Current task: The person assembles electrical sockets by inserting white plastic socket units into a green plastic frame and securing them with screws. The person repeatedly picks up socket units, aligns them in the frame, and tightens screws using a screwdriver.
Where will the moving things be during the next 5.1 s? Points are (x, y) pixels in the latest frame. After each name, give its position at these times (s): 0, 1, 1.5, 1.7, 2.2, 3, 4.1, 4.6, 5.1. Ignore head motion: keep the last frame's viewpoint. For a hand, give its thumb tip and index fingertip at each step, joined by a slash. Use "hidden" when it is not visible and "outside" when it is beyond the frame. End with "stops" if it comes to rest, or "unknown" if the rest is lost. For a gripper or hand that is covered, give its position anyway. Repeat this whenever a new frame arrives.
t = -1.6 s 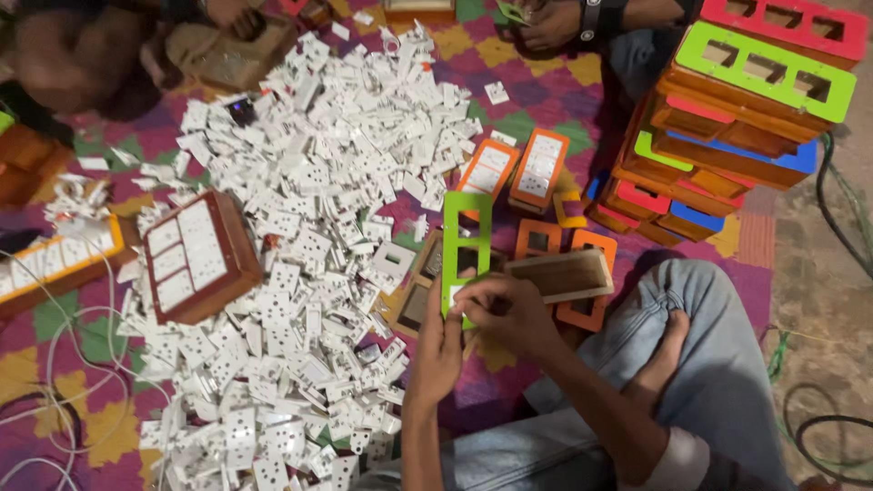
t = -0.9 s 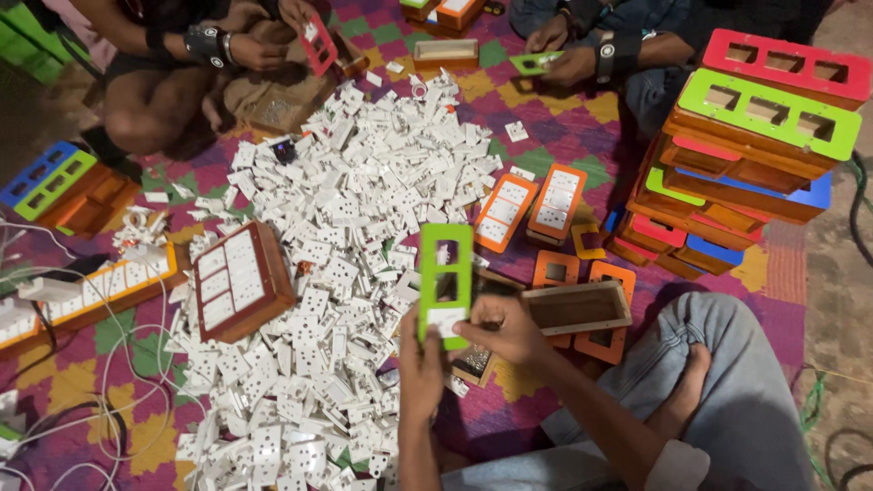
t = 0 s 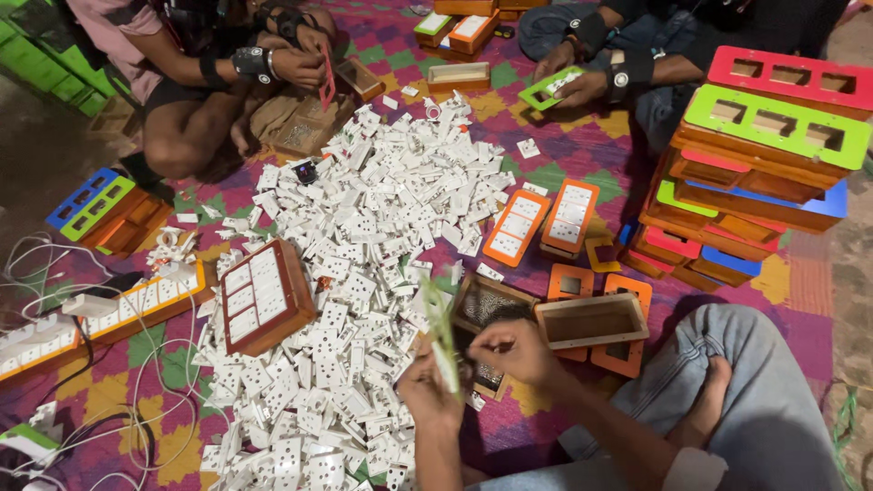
green plastic three-slot frame: (441, 334) (463, 362) (455, 369) (454, 368) (452, 377) (436, 426) (424, 436) stops
white five-pin socket unit: (446, 366) (471, 386) (465, 388) (466, 389) (465, 394) (461, 417) (451, 426) stops
left hand: (430, 354)/(444, 328) (456, 364)/(472, 341) (451, 361)/(469, 343) (456, 365)/(474, 337) (446, 371)/(452, 349) (424, 388)/(449, 391) (417, 388)/(451, 405) (404, 394)/(452, 401) (402, 389)/(453, 391)
right hand: (475, 355)/(475, 352) (483, 365)/(478, 368) (481, 372)/(473, 370) (479, 374)/(475, 377) (477, 366)/(480, 365) (466, 401)/(465, 386) (466, 414)/(469, 401) (469, 414)/(467, 402) (468, 412)/(464, 394)

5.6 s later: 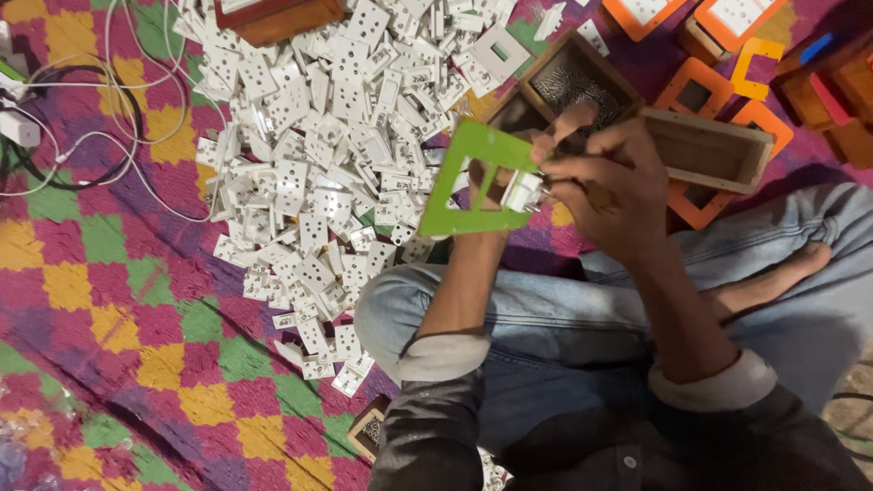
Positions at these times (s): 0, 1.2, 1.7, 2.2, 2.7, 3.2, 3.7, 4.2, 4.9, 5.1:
green plastic three-slot frame: (479, 181) (440, 49) (579, 79) (584, 88) (528, 74) (538, 66) (561, 60) (638, 91) (690, 111) (699, 120)
white five-pin socket unit: (521, 191) (470, 87) (561, 146) (584, 143) (546, 114) (555, 110) (580, 107) (637, 148) (663, 173) (667, 180)
white rectangular switch unit: hidden (522, 181) (617, 123) (592, 103) (531, 79) (538, 75) (565, 72) (637, 109) (668, 129) hidden
left hand: (473, 149)/(518, 157) (438, 81)/(414, 46) (550, 130)/(560, 71) (579, 107)/(576, 72) (513, 86)/(508, 56) (519, 95)/(524, 50) (540, 99)/(547, 55) (606, 119)/(623, 88) (642, 141)/(662, 114) (652, 151)/(670, 117)
right hand: (547, 188)/(560, 167) (530, 180)/(522, 171) (631, 120)/(617, 106) (600, 103)/(604, 78) (615, 59)/(605, 55) (637, 52)/(631, 51) (703, 81)/(698, 60) (675, 124)/(673, 110) (667, 143)/(695, 143) (669, 144)/(702, 139)

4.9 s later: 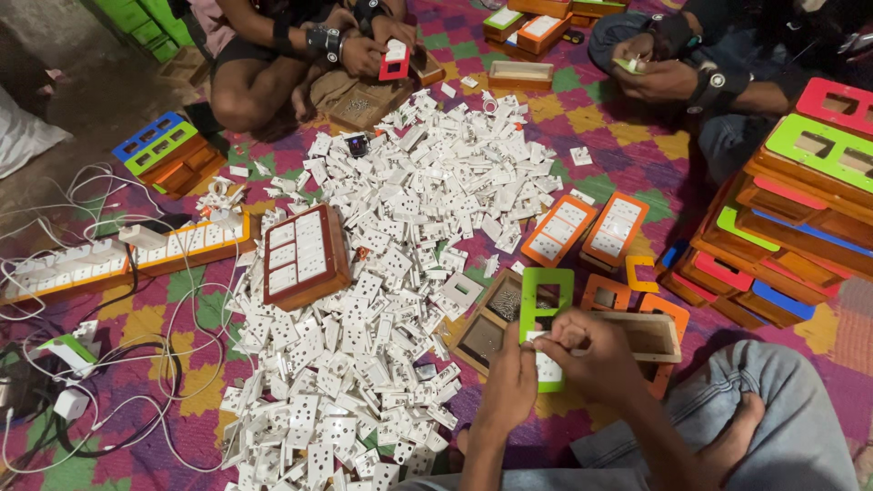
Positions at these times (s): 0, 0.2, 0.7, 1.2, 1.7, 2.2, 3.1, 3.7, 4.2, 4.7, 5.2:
green plastic three-slot frame: (546, 325) (552, 329) (558, 330) (541, 335) (552, 330) (589, 338) (628, 347) (610, 352) (586, 349) (567, 362) (566, 363)
white five-pin socket unit: (548, 367) (552, 371) (557, 374) (546, 373) (556, 372) (605, 383) (643, 399) (619, 401) (593, 390) (572, 411) (571, 416)
white rectangular switch unit: (537, 337) hidden hidden hidden hidden (602, 353) (642, 372) (617, 372) (595, 361) (567, 379) (557, 385)
left hand: (525, 347)/(532, 329) (533, 352)/(537, 330) (539, 355)/(537, 333) (524, 346)/(526, 327) (539, 342)/(543, 325) (575, 358)/(573, 331) (601, 371)/(617, 347) (580, 371)/(599, 349) (562, 365)/(578, 344) (535, 386)/(551, 365) (537, 391)/(554, 371)
right hand: (539, 345)/(556, 343) (542, 346)/(560, 340) (542, 344)/(561, 337) (542, 346)/(538, 340) (580, 351)/(571, 344) (633, 347)/(632, 335) (691, 388)/(689, 368) (659, 385)/(655, 370) (627, 365)/(627, 359) (607, 375)/(608, 365) (567, 387)/(572, 379)

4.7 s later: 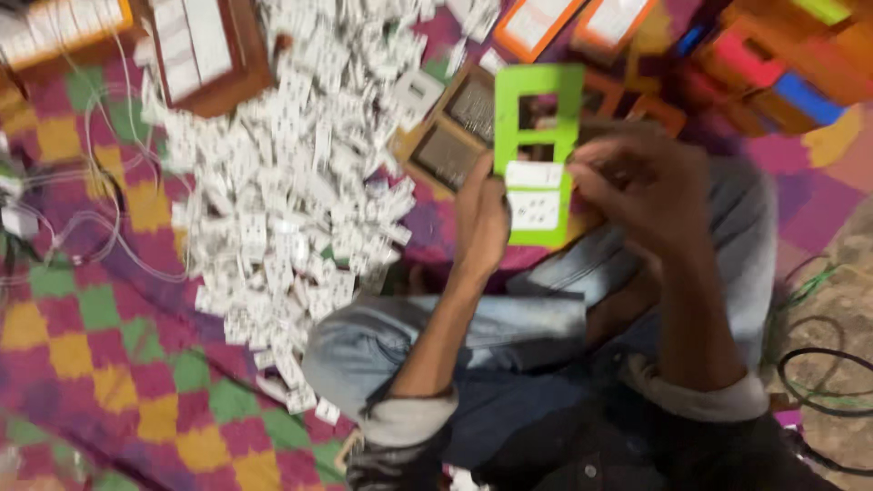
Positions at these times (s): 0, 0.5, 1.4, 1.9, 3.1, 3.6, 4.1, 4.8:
green plastic three-slot frame: (536, 154) (530, 157) (528, 175) (523, 183) (400, 130) (416, 130) (435, 128) (483, 144)
white five-pin socket unit: (533, 210) (526, 218) (534, 228) (534, 228) (431, 173) (441, 183) (453, 185) (487, 201)
white rectangular switch unit: (533, 175) (513, 185) hidden hidden (410, 142) (424, 147) (443, 150) (484, 172)
left hand: (493, 184)/(517, 159) (491, 191)/(515, 166) (501, 191)/(512, 164) (502, 195)/(503, 168) (398, 163)/(397, 138) (400, 166)/(413, 139) (419, 159)/(431, 142) (459, 178)/(467, 159)
right hand: (576, 172)/(582, 159) (524, 187)/(529, 178) (522, 199)/(518, 185) (520, 215)/(512, 195) (495, 180)/(491, 172) (466, 197)/(457, 183) (525, 146)/(527, 139) (520, 189)/(525, 181)

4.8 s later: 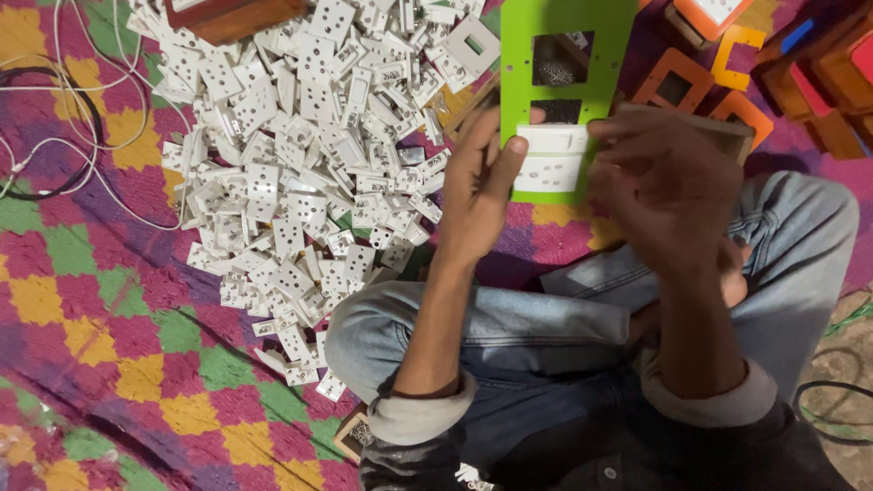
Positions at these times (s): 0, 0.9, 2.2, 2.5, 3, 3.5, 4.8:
green plastic three-slot frame: (557, 104) (504, 188) (500, 190) (506, 169) (447, 130) (374, 121) (505, 118)
white five-pin socket unit: (548, 173) (519, 244) (512, 243) (504, 230) (450, 129) (399, 131) (527, 157)
white rectangular switch unit: (551, 139) (517, 214) (510, 217) (509, 203) (441, 156) (372, 109) (513, 129)
white rectangular switch unit: hidden hidden hidden hidden hidden (465, 165) (505, 107)
left hand: (520, 143)/(531, 119) (505, 192)/(548, 179) (491, 186)/(544, 172) (497, 172)/(543, 151) (402, 112)/(401, 108) (352, 115)/(326, 93) (490, 110)/(492, 77)
right hand: (599, 169)/(609, 161) (552, 206)/(547, 198) (532, 227)/(547, 195) (530, 208)/(538, 198) (465, 208)/(457, 183) (470, 183)/(474, 161) (560, 72)/(559, 74)

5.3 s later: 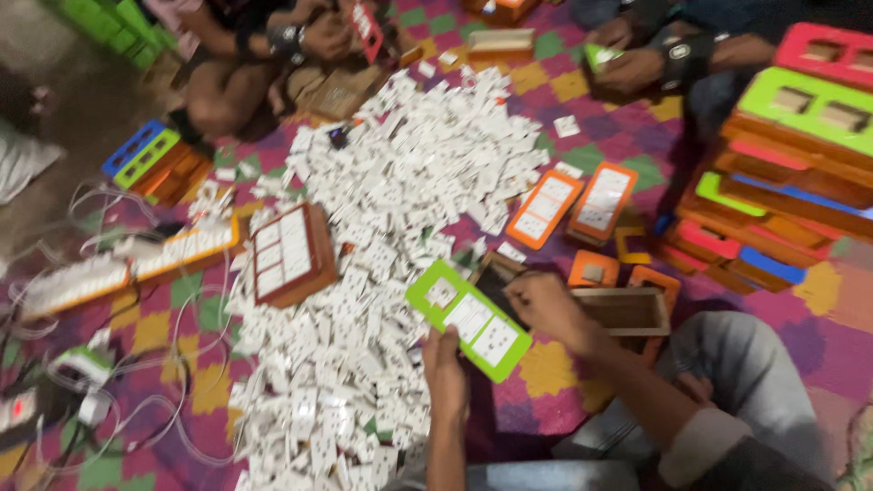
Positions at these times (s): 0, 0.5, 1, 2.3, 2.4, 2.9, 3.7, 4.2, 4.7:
green plastic three-slot frame: (468, 319) (470, 317) (485, 310) (490, 335) (475, 329) (454, 336) (397, 330) (423, 332) (458, 376)
white five-pin socket unit: (494, 341) (496, 352) (501, 351) (508, 365) (495, 355) (469, 352) (430, 347) (452, 366) (472, 419)
white rectangular switch unit: (475, 325) (483, 336) hidden hidden hidden hidden (409, 335) (435, 346) (457, 398)
white rectangular switch unit: (464, 312) (477, 322) (492, 316) (490, 328) (478, 321) (463, 333) (398, 326) (424, 333) (454, 380)
left hand: (453, 328)/(456, 307) (466, 343)/(472, 321) (480, 339)/(487, 338) (486, 349)/(489, 340) (474, 343)/(484, 325) (453, 345)/(465, 327) (389, 344)/(388, 328) (403, 347)/(397, 330) (447, 360)/(468, 336)
right hand: (512, 296)/(508, 291) (495, 337)/(494, 339) (496, 339)/(494, 339) (495, 337)/(494, 334) (483, 337)/(481, 328) (470, 354)/(461, 342) (501, 358)/(495, 356) (491, 353)/(486, 339) (477, 362)/(471, 360)

